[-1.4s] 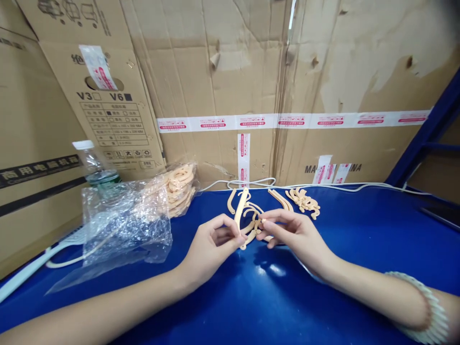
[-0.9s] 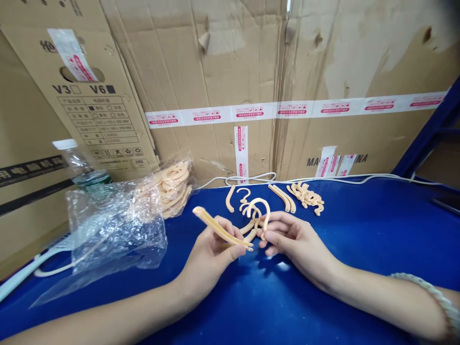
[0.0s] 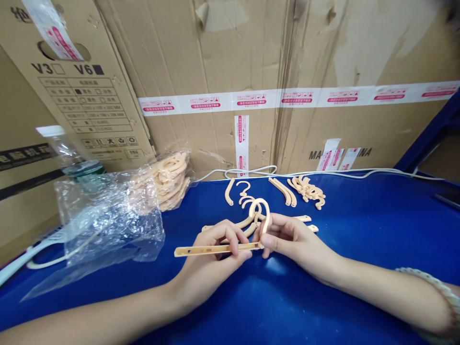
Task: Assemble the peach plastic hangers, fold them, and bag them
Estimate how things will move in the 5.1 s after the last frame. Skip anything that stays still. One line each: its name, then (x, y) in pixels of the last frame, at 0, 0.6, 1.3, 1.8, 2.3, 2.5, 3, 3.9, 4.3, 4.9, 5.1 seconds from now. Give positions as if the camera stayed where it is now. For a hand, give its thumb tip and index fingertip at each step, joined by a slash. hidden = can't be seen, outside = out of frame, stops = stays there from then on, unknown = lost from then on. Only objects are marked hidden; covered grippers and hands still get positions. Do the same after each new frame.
peach hanger arm: (214, 249) (216, 251) (216, 252) (216, 254) (218, 255) (219, 256) (218, 264) (221, 235) (222, 229) (215, 227) (213, 225)
peach hanger hook: (264, 209) (264, 210) (267, 216) (265, 211) (264, 215) (264, 217) (262, 221) (267, 223) (261, 214) (259, 212) (257, 209)
left hand: (248, 249)/(233, 259) (250, 250)/(235, 262) (253, 253)/(237, 266) (255, 253)/(237, 267) (255, 255)/(235, 268) (255, 253)/(236, 267) (256, 259)/(239, 272) (258, 256)/(242, 244) (258, 253)/(246, 244) (254, 247)/(251, 241) (254, 245)/(248, 240)
right hand: (258, 241)/(262, 241) (254, 242)/(259, 239) (253, 241)/(257, 238) (256, 239)/(257, 242) (252, 242)/(255, 240) (251, 246)/(259, 243) (251, 257)/(268, 251) (254, 245)/(260, 252) (271, 214)/(269, 223) (288, 193)/(282, 198) (291, 180)/(283, 180)

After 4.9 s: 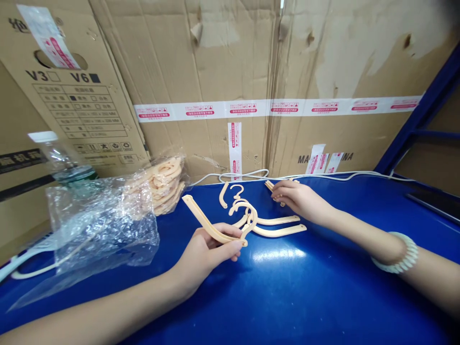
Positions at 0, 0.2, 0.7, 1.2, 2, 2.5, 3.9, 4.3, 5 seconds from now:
peach hanger arm: (209, 228) (208, 226) (208, 227) (209, 228) (211, 237) (211, 236) (217, 218) (225, 241) (225, 246)
peach hanger hook: (251, 213) (248, 210) (240, 211) (229, 215) (230, 238) (228, 235) (268, 186) (264, 206) (254, 204)
peach hanger arm: (274, 191) (271, 185) (249, 200) (241, 202) (258, 217) (261, 219) (287, 209) (279, 230) (275, 240)
left hand: (245, 245)/(243, 240) (246, 243)/(240, 239) (246, 242)/(239, 236) (247, 246)/(241, 239) (250, 262)/(244, 257) (248, 259)/(240, 254) (223, 220)/(218, 217) (213, 237)/(211, 241) (205, 242)/(204, 253)
right hand: (278, 195)/(273, 200) (279, 183)/(272, 183) (265, 211)/(261, 206) (257, 228)/(254, 222) (248, 244)/(247, 247) (243, 260)/(246, 249) (295, 210)/(290, 204) (293, 225)/(294, 225) (288, 239)/(290, 242)

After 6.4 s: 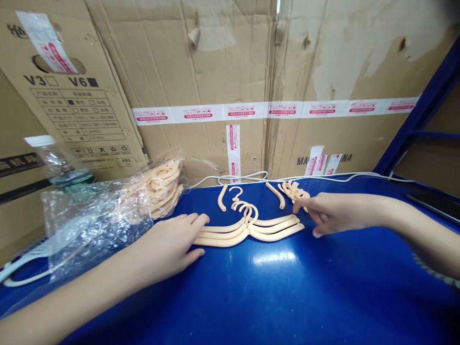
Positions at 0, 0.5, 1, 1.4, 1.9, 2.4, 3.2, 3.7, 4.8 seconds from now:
peach hanger arm: (221, 197) (221, 197) (221, 197) (221, 197) (221, 197) (221, 197) (223, 196) (237, 221) (217, 245)
peach hanger hook: (237, 191) (237, 191) (237, 191) (237, 191) (237, 191) (237, 191) (235, 191) (269, 199) (250, 216)
left hand: (199, 247)/(207, 228) (186, 236)/(187, 240) (177, 240)/(175, 253) (177, 241)/(176, 256) (179, 242)/(179, 255) (190, 237)/(188, 245) (221, 207)/(226, 211) (229, 228)/(235, 231) (242, 264)/(235, 257)
right hand: (316, 233)/(297, 218) (326, 230)/(320, 230) unknown

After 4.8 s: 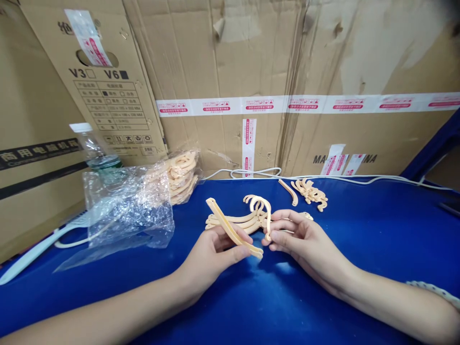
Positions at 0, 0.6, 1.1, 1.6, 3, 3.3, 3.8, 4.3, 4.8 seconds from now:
peach hanger arm: (231, 231) (222, 243) (223, 251) (223, 254) (227, 225) stops
peach hanger hook: (264, 207) (273, 215) (272, 216) (276, 223) (250, 210) (242, 209) (242, 209) (238, 214) (239, 226)
peach hanger arm: (290, 191) (290, 191) (290, 191) (290, 191) (290, 191) (290, 190) (295, 184) (267, 203) (291, 220)
left hand: (255, 250)/(248, 244) (252, 252)/(248, 258) (255, 254)/(253, 264) (257, 259)/(255, 268) (258, 251)/(244, 241) (254, 246)/(243, 236) (255, 247)/(243, 237) (256, 245)/(240, 234) (259, 249)/(245, 241)
right hand: (270, 234)/(269, 220) (264, 243)/(260, 245) (262, 244)/(263, 247) (259, 248)/(266, 252) (285, 205)/(273, 198) (303, 197)/(290, 200) (299, 184)/(293, 183) (289, 204)/(282, 207) (268, 241)/(265, 234)

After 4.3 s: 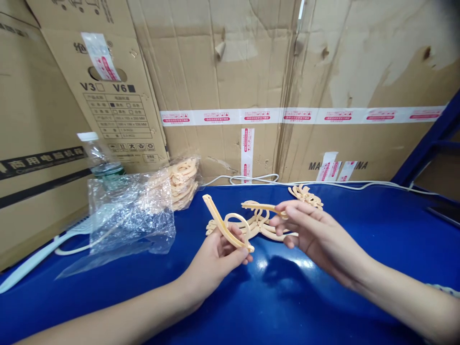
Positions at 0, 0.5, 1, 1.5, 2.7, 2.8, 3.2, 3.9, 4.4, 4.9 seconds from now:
peach hanger arm: (225, 234) (225, 234) (225, 234) (225, 234) (225, 234) (225, 234) (225, 234) (241, 230) (236, 205) (227, 204)
peach hanger hook: (264, 213) (264, 213) (264, 213) (264, 213) (264, 213) (264, 213) (264, 213) (258, 204) (249, 187) (247, 186)
peach hanger arm: (302, 232) (302, 232) (302, 232) (302, 232) (302, 232) (302, 232) (302, 232) (276, 228) (262, 203) (268, 201)
peach hanger arm: (224, 228) (225, 230) (229, 232) (226, 235) (239, 238) (241, 244) (244, 245) (241, 240) (237, 210) (230, 211)
peach hanger hook: (239, 218) (240, 230) (242, 237) (245, 235) (263, 207) (265, 210) (262, 215) (258, 210) (249, 192) (248, 190)
peach hanger arm: (266, 207) (287, 224) (278, 227) (283, 229) (291, 236) (290, 240) (288, 245) (276, 236) (264, 208) (270, 207)
assembled peach hanger: (257, 218) (257, 218) (257, 218) (257, 218) (257, 218) (257, 218) (257, 218) (253, 213) (246, 193) (245, 191)
assembled peach hanger: (259, 224) (259, 224) (259, 224) (259, 224) (259, 224) (259, 224) (259, 224) (255, 218) (248, 197) (247, 195)
left hand: (256, 248)/(241, 238) (260, 252)/(246, 244) (260, 259)/(247, 249) (259, 260)/(246, 247) (225, 236)/(219, 238) (225, 242)/(220, 248) (234, 249)/(233, 253) (247, 262)/(244, 223) (241, 219)/(237, 199) (226, 240)/(236, 224)
right hand: (286, 209)/(280, 211) (267, 243)/(264, 237) (262, 253)/(260, 241) (260, 259)/(262, 250) (320, 227)/(317, 229) (319, 232)/(317, 234) (315, 237)/(314, 240) (269, 240)/(270, 213) (254, 209)/(261, 192) (270, 225)/(259, 209)

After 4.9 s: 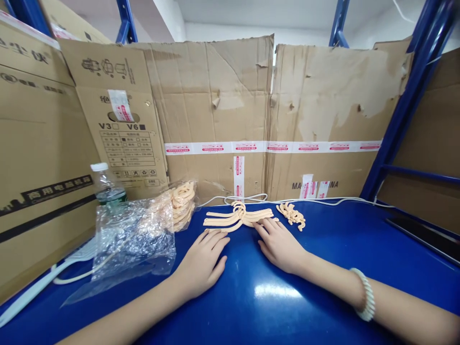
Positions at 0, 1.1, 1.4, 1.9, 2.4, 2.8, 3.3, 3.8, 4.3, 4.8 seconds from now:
peach hanger arm: (258, 225) (258, 225) (258, 225) (258, 225) (258, 225) (258, 225) (258, 225) (262, 225) (266, 230) (266, 232)
small peach hanger clip: hidden hidden hidden hidden hidden (295, 214) (292, 215) (303, 200) (286, 203) (301, 213)
left hand: (224, 256)/(231, 241) (222, 255)/(231, 246) (223, 256)/(231, 248) (225, 259)/(230, 245) (224, 254)/(231, 235) (223, 249)/(227, 229) (222, 241)/(222, 228) (218, 236)/(220, 232) (216, 236)/(221, 236) (218, 237)/(221, 239)
right hand: (260, 240)/(251, 227) (267, 242)/(255, 239) (270, 245)/(258, 242) (299, 202)/(290, 203) (294, 215)/(287, 213) (294, 217)/(287, 219) (295, 216)/(290, 217) (309, 199)/(305, 198) (290, 217)/(292, 212) (289, 222)/(289, 220)

